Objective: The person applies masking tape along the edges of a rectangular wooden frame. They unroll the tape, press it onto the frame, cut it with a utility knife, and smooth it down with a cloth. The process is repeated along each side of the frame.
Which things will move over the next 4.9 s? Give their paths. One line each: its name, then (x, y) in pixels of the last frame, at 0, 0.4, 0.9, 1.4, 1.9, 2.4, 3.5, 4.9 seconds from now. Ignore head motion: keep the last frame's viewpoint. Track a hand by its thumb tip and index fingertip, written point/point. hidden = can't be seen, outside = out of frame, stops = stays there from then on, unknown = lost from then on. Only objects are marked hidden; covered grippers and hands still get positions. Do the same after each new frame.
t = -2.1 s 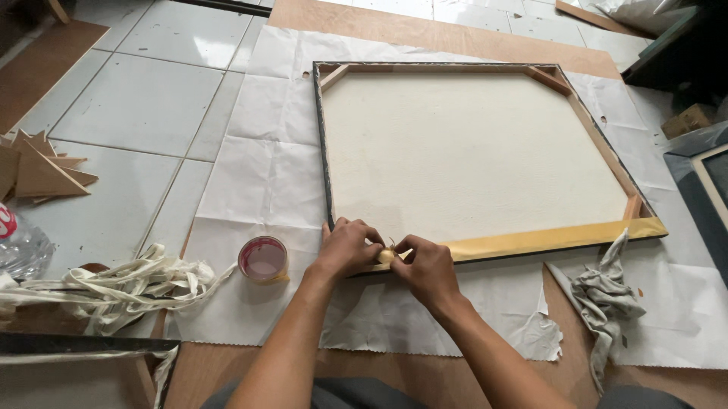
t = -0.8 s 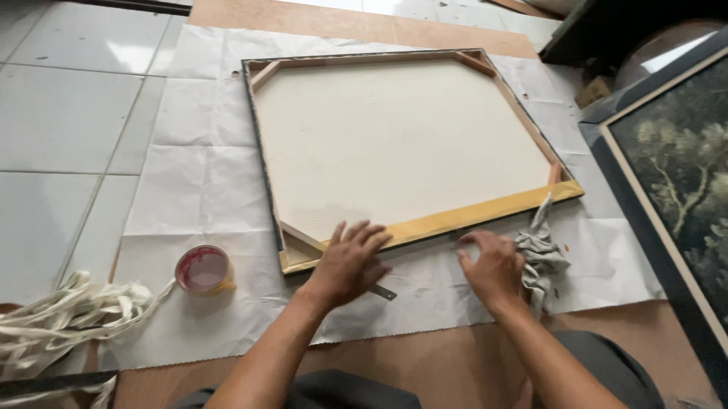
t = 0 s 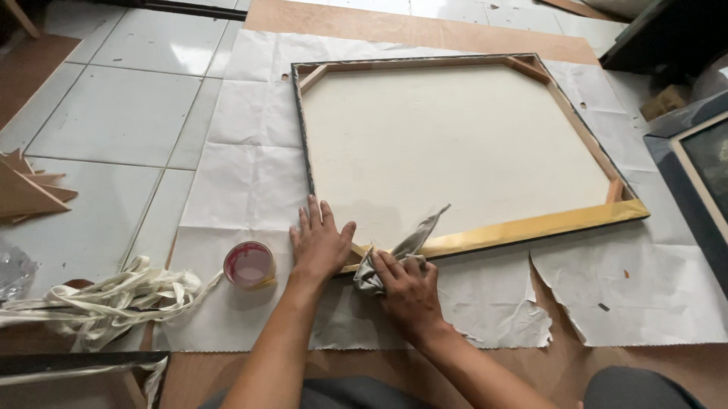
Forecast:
gray cloth rag: (384, 266) (386, 257) (397, 257) (369, 251) (470, 248) (381, 253) (432, 242) (423, 229)
left hand: (355, 223)/(325, 204) (354, 216)/(327, 205) (355, 215)/(329, 204) (352, 209)/(328, 203) (377, 227)/(351, 206) (367, 226)/(345, 205) (355, 212)/(331, 202) (347, 190)/(330, 193)
right hand: (386, 296)/(374, 255) (385, 282)/(379, 258) (400, 278)/(383, 249) (371, 263)/(363, 249) (482, 262)/(473, 238) (385, 268)/(378, 257) (426, 274)/(415, 253) (418, 238)/(406, 230)

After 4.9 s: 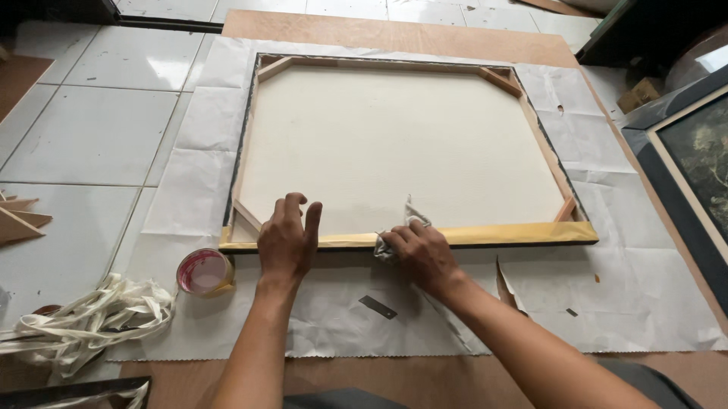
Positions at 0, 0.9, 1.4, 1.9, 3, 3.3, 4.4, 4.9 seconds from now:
gray cloth rag: (398, 236) (442, 266) stops
utility knife blade: (378, 307) (517, 253) (575, 231) (580, 226) (583, 231) (603, 235) (621, 228) (613, 235)
left hand: (319, 201)/(305, 204) (417, 248)/(422, 235) (548, 273)/(537, 242) (540, 283)/(531, 247) (540, 286)/(534, 246) (538, 286)/(532, 246) (540, 253)/(526, 232) (552, 279)/(554, 246)
right hand: (398, 244)/(385, 237) (377, 295)/(375, 275) (543, 243)/(544, 244) (545, 242)/(544, 241) (551, 250)/(546, 250) (569, 253)/(567, 249) (584, 246)/(577, 254) (573, 251)/(574, 252)

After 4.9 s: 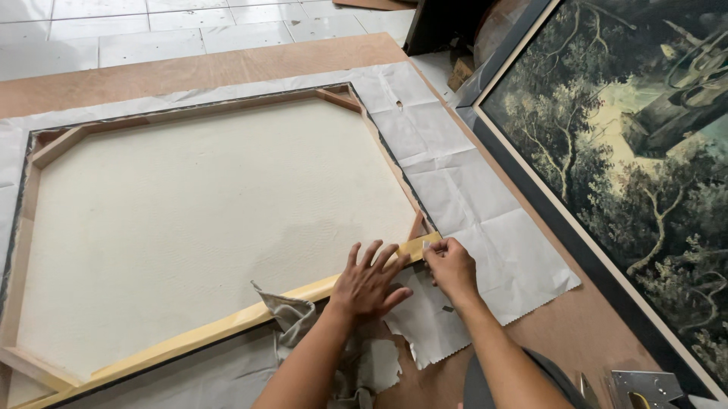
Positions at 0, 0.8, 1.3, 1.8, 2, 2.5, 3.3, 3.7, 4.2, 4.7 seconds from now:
utility knife blade: (427, 247) (417, 241) (415, 249) (455, 225) (446, 228) (441, 231) (444, 233) stops
left hand: (411, 291)/(408, 253) (401, 270)/(404, 256) (398, 268)/(402, 256) (417, 292)/(416, 262) stops
right hand: (426, 252)/(430, 251) (418, 248)/(425, 238) (410, 259)/(419, 247) (461, 236)/(462, 221) (458, 235)/(447, 228) (454, 237)/(440, 230) (454, 237)/(445, 236) stops

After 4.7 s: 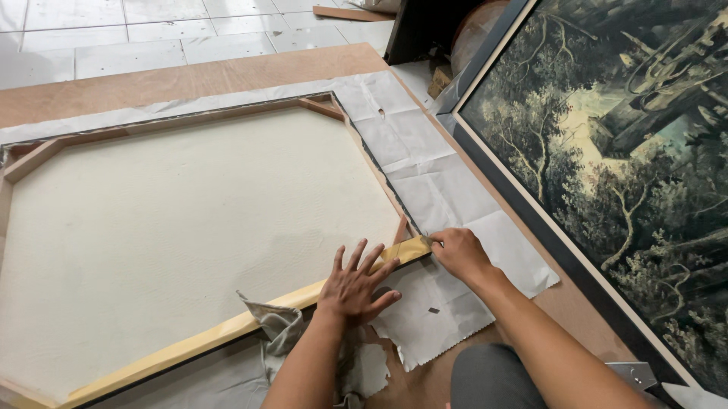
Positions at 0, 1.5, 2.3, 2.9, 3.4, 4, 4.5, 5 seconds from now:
gray cloth rag: (280, 333) (277, 355) (354, 337) (295, 337) (340, 339) (265, 372) (255, 354) (199, 393)
utility knife blade: (428, 240) (440, 278) stops
left hand: (399, 294)/(398, 259) (240, 363)/(214, 327) (240, 363)/(212, 323) (180, 353)/(139, 334) (193, 358)/(146, 332) (207, 391)/(127, 329) outside outside
right hand: (436, 244)/(427, 242) (276, 354)/(261, 314) (343, 291)/(342, 282) (245, 338)/(236, 330) (321, 301)/(315, 295) (227, 336)/(222, 333) (216, 336)/(220, 332) (107, 377)/(107, 376)

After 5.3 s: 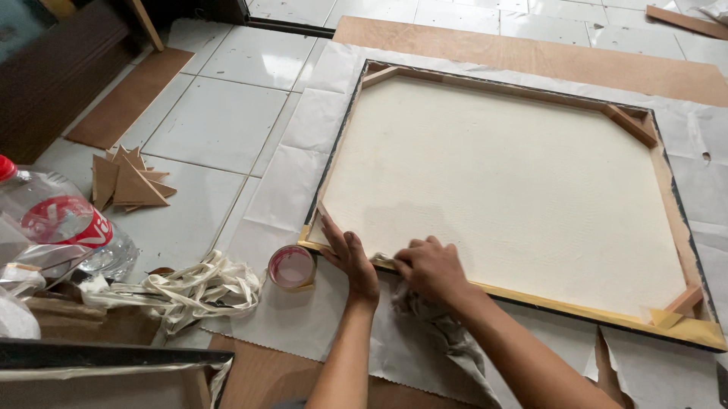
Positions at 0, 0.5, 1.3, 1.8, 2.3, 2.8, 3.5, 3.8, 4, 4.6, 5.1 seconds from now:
gray cloth rag: (438, 324) (422, 320) (406, 310) (550, 347) (513, 340) (612, 375) (623, 382) (639, 389) (651, 386) (635, 377) (634, 389)
left hand: (345, 229)/(326, 212) (341, 216)/(319, 199) (313, 224)/(303, 218) (456, 265)/(431, 225) (453, 266)/(423, 224) (450, 260)/(414, 219) (479, 300)/(478, 261) stops
right hand: (393, 263)/(394, 264) (358, 251)/(353, 253) (354, 250)/(353, 249) (569, 304)/(569, 304) (479, 304)/(480, 293) (570, 307)/(567, 292) (628, 342)/(602, 311) (639, 338)/(618, 308) (625, 323)/(603, 305) (561, 305)/(555, 292) (627, 358)/(609, 314)

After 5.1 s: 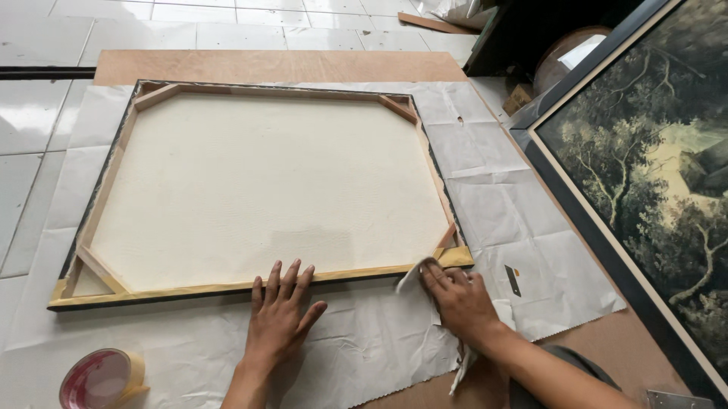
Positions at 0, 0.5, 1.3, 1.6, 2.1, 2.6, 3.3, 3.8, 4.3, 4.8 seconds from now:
wooden canvas frame: (268, 187) (268, 187) (268, 187) (268, 187) (268, 187) (273, 185) (275, 179) (294, 190) (291, 195) (288, 194)
gray cloth rag: (455, 318) (466, 315) (475, 306) (477, 303) (462, 304) (457, 318) (406, 304) (403, 297) (359, 317) (376, 340)
left hand: (322, 306)/(312, 269) (322, 306)/(311, 268) (324, 307)/(313, 269) (324, 309)/(316, 271) (270, 269)/(260, 255) (245, 270)/(230, 296) (237, 268)/(219, 298) (233, 261)/(210, 268) (95, 298)/(100, 296) (283, 281)/(287, 282)
right hand: (445, 296)/(423, 268) (447, 281)/(444, 258) (456, 271)/(448, 262) (458, 269)/(461, 261) (408, 280)/(400, 260) (394, 275)/(391, 268) (350, 281)/(342, 266) (343, 292)/(333, 282) (270, 304)/(267, 294) (358, 328)/(362, 336)

